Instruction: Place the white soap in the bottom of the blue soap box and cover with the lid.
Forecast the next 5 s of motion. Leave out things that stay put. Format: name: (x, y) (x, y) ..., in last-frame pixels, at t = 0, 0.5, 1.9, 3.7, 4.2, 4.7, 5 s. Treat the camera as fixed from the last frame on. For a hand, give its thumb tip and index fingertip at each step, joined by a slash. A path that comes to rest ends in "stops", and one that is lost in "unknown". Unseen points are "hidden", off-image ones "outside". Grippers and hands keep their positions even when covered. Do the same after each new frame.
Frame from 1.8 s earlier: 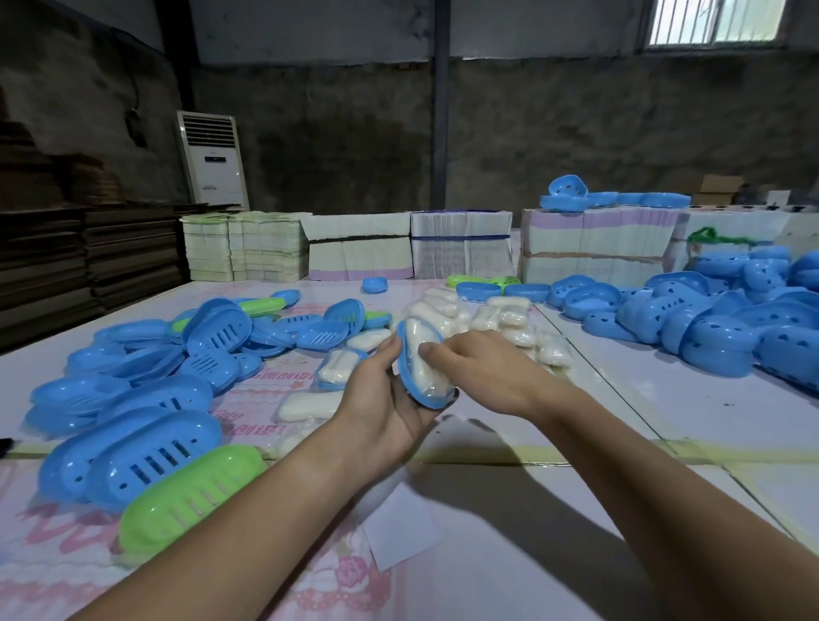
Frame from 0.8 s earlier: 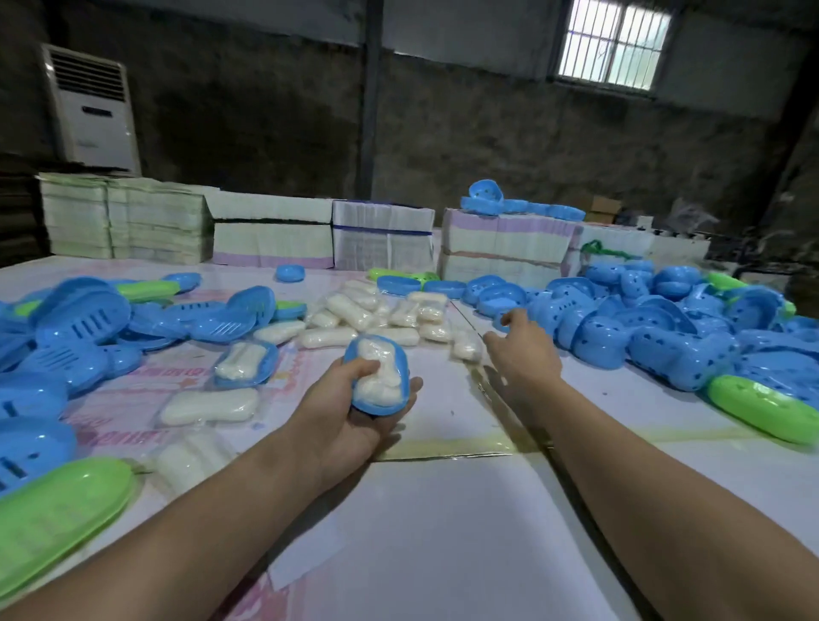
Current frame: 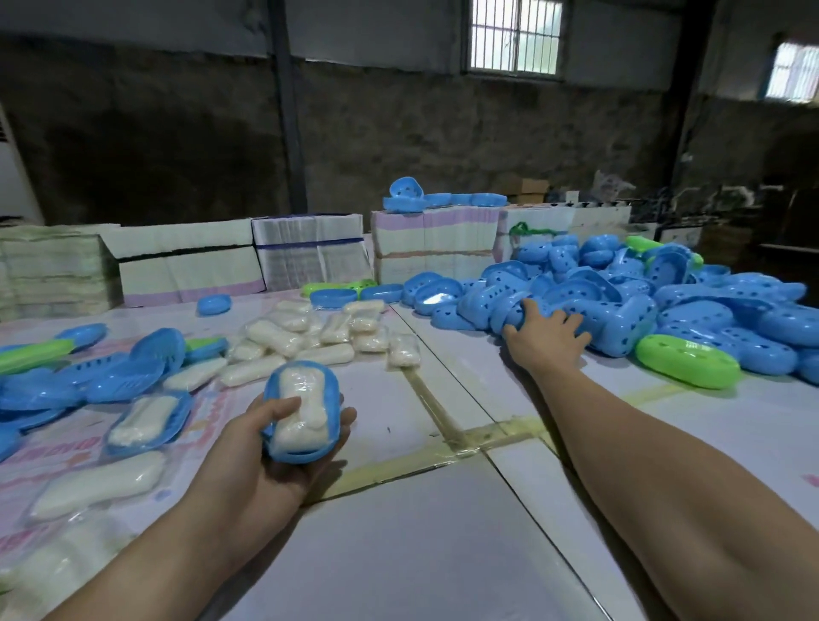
blue slotted soap box bottom: (302, 429) (285, 421) (254, 400) hidden hidden hidden hidden
white wrapped soap bar: (302, 407) (285, 397) hidden hidden hidden hidden hidden
blue perforated soap box lid: (580, 319) (445, 284) (252, 395) (735, 394) (788, 388) (803, 397) (803, 397)
left hand: (305, 407)/(319, 382) (274, 383)/(295, 375) (250, 351)/(272, 341) unknown
right hand: (513, 325)/(529, 304) (457, 291)/(468, 272) (273, 398)/(288, 343) (708, 408)/(738, 377) (781, 398)/(804, 387) (518, 338)/(518, 320) (266, 359)/(264, 351)

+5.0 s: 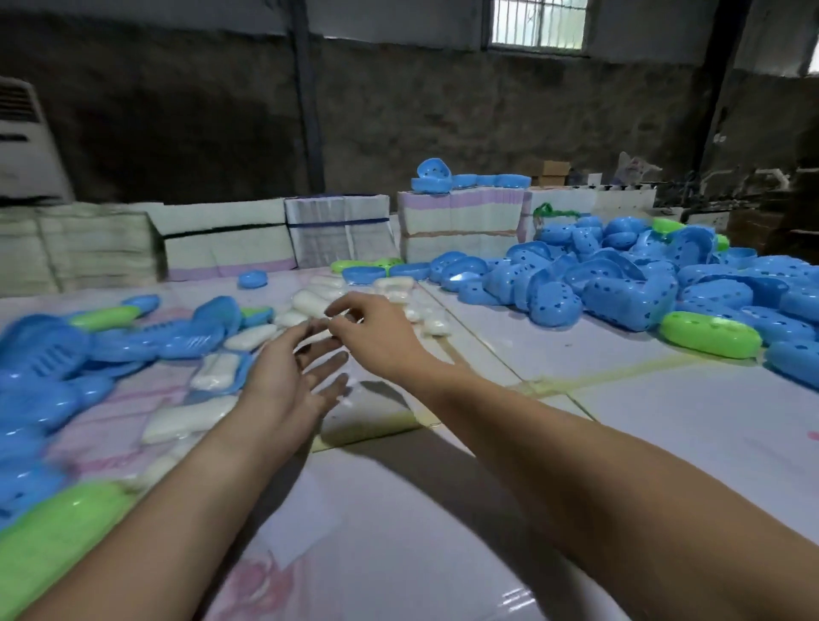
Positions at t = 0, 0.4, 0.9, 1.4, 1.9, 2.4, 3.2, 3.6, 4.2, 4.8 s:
blue slotted soap box bottom: (218, 316) (218, 316) (218, 316) (224, 302) (267, 324) (300, 341) (293, 353) (294, 358) (304, 367) (304, 373)
white wrapped soap bar: (435, 325) (435, 325) (435, 325) (435, 325) (435, 325) (424, 334) (404, 349) (390, 347) (318, 357) (313, 360)
left hand: (314, 325)/(334, 324) (267, 331)/(273, 321) (207, 335)/(193, 330) (203, 307)/(215, 311) (273, 333)/(278, 333) (285, 323)/(310, 319) (265, 322)/(303, 323) (275, 330)/(313, 331) (292, 331)/(297, 319) (281, 338)/(323, 320)
right hand: (328, 319)/(323, 313) (325, 358)/(321, 352) (308, 376)/(314, 377) (308, 376)/(310, 377) (341, 349)/(336, 350) (409, 336)/(419, 310) (403, 350)/(416, 342) (381, 358)/(388, 324) (302, 345)/(299, 330) (302, 344)/(294, 339)

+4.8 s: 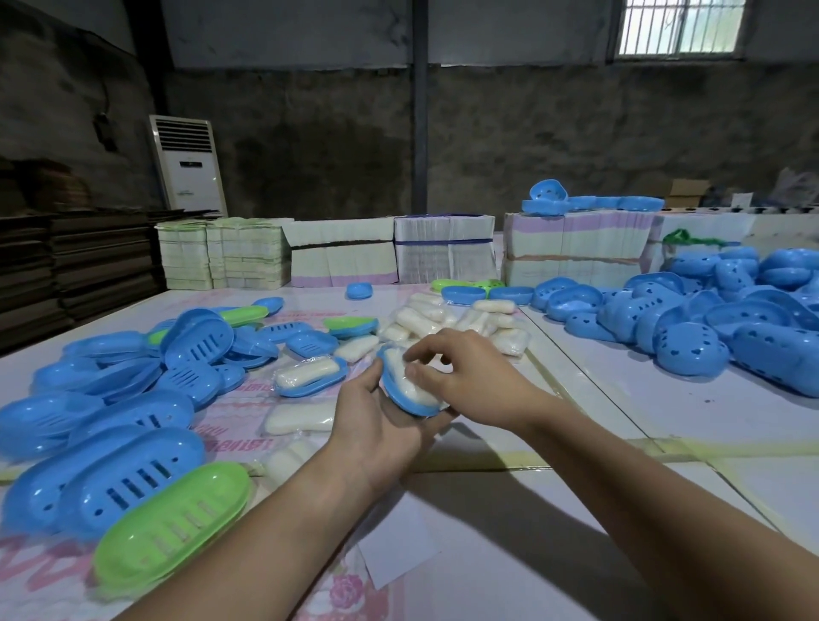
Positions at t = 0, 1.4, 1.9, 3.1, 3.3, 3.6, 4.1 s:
white wrapped soap bar: (415, 379) (435, 378) (428, 375) hidden hidden hidden hidden
blue perforated soap box lid: (691, 348) (694, 345) (589, 297) (436, 391) (433, 395) (437, 399) (432, 403)
left hand: (389, 354)/(429, 341) (405, 354)/(438, 351) (401, 354)/(432, 349) (416, 348)/(426, 338) (415, 352)/(442, 350) (415, 358)/(424, 340) (415, 351)/(427, 342)
right hand: (408, 363)/(400, 357) (684, 371)/(682, 357) (573, 315)/(578, 305) (424, 389)/(430, 335) (426, 391)/(427, 346) (419, 385)/(429, 356) (417, 383)/(428, 365)

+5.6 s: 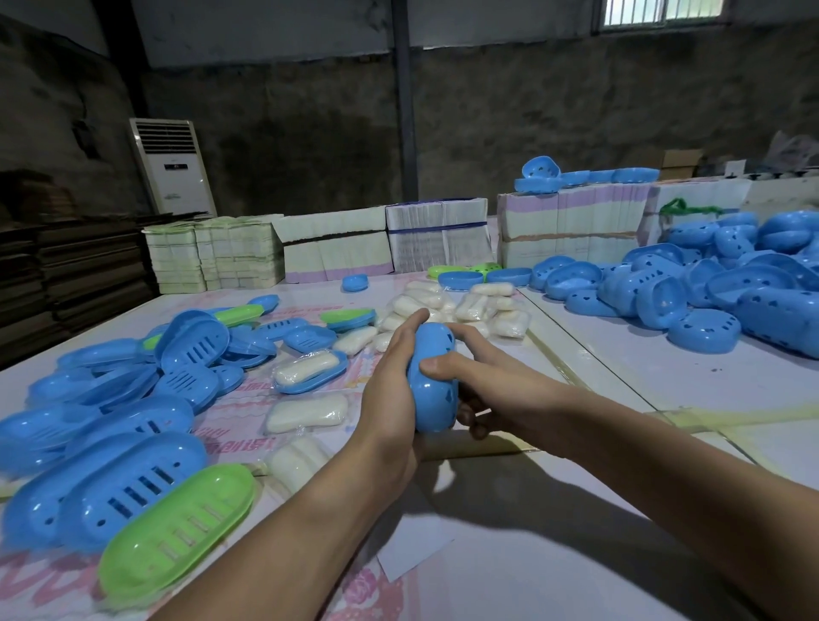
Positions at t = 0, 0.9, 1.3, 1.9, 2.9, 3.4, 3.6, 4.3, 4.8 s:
blue perforated soap box lid: (434, 376) (678, 309) (774, 318) (772, 333) stops
blue slotted soap box bottom: (193, 343) (193, 343) (193, 343) (193, 343) (193, 343) (196, 339) (190, 345) (373, 344) (391, 364)
left hand: (412, 325)/(431, 305) (412, 318)/(440, 310) (421, 328)/(457, 330) (432, 339)/(466, 346) (289, 341)/(288, 319) (243, 369)/(224, 369) (244, 368)/(238, 345) (363, 301)/(364, 311) (381, 321)/(427, 342)
right hand: (423, 367)/(422, 330) (655, 324)/(699, 284) (744, 330)/(774, 314) (614, 297)/(618, 282) (425, 387)/(411, 371) (396, 421)/(377, 402) (398, 419)/(380, 403) (442, 378)/(428, 365) (487, 347)/(497, 320)

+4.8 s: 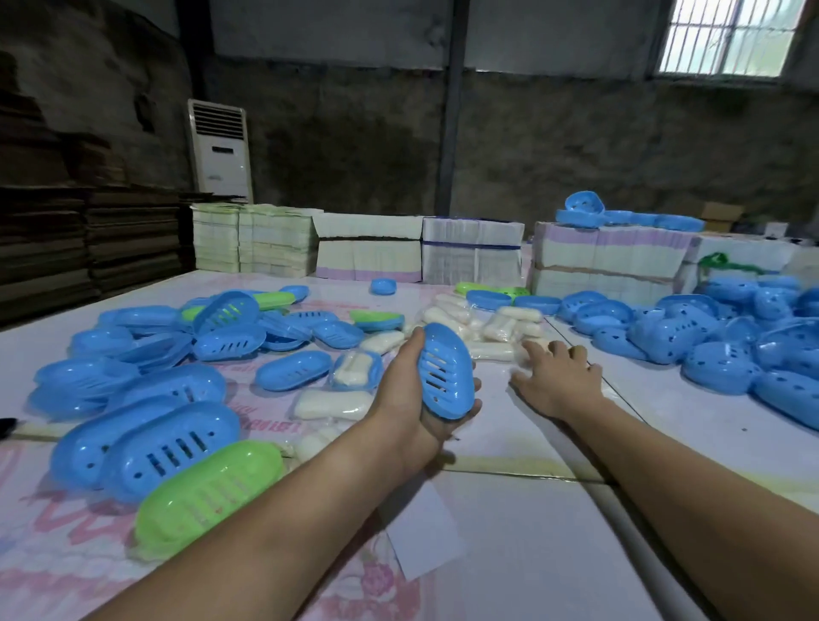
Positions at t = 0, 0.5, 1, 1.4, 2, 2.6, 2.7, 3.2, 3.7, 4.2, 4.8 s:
blue slotted soap box bottom: (444, 370) (452, 371) (466, 379) (471, 388) (469, 397) (469, 398) (470, 398) (503, 404) (524, 383) (510, 377) (504, 375)
white wrapped soap bar: (535, 350) (535, 348) (547, 372) (473, 363) (435, 357) (438, 370) (438, 371) (462, 384) (472, 385) (459, 374) (451, 372)
blue perforated soap box lid: (673, 338) (673, 338) (673, 338) (673, 338) (673, 338) (673, 338) (673, 338) (673, 338) (668, 331) (643, 331) (634, 330)
left hand: (423, 328)/(462, 355) (427, 333)/(468, 364) (428, 337)/(466, 363) (420, 344)/(453, 359) (420, 349)/(440, 351) (419, 340)/(459, 347) (420, 339)/(459, 347) (454, 345)/(476, 358) (456, 342)/(491, 357) (441, 331)/(475, 346) (434, 335)/(465, 348)
right hand: (514, 370)/(526, 344) (526, 364)/(531, 352) (549, 369)/(558, 346) (478, 377)/(474, 348) (468, 403)/(464, 386) (446, 377)/(437, 355) (442, 378)/(435, 356) (571, 348)/(582, 321) (644, 355)/(654, 335) (630, 332)/(653, 319) (618, 322)/(662, 309)

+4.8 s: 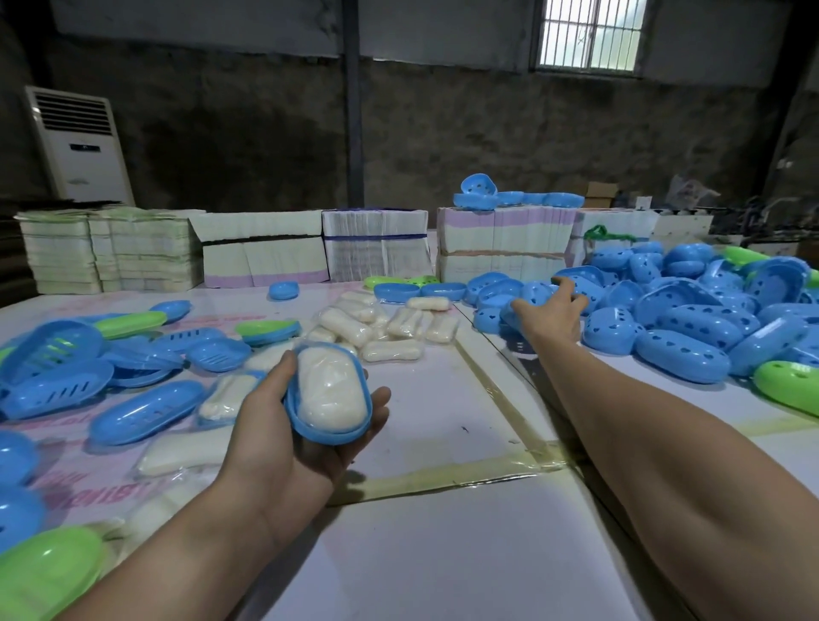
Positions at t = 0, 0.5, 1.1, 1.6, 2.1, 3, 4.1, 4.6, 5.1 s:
blue slotted soap box bottom: (328, 410) (333, 426) (327, 448) hidden hidden hidden hidden hidden hidden
white wrapped soap bar: (330, 388) (333, 404) (328, 425) hidden hidden hidden hidden hidden hidden
blue perforated soap box lid: (529, 309) (370, 372) (339, 428) (328, 425) (330, 419) (327, 409) (787, 415) outside outside
left hand: (304, 348)/(345, 356) (309, 362)/(346, 380) (320, 357)/(355, 374) (310, 349)/(337, 357) (317, 348)/(353, 353) (301, 337)/(356, 349) (338, 340)/(387, 352) unknown
right hand: (516, 302)/(553, 285) (376, 347)/(371, 330) (343, 389)/(352, 342) (335, 376)/(352, 337) (327, 375)/(356, 324) (326, 391)/(348, 336) (740, 422)/(759, 374) outside (770, 341)/(764, 324)

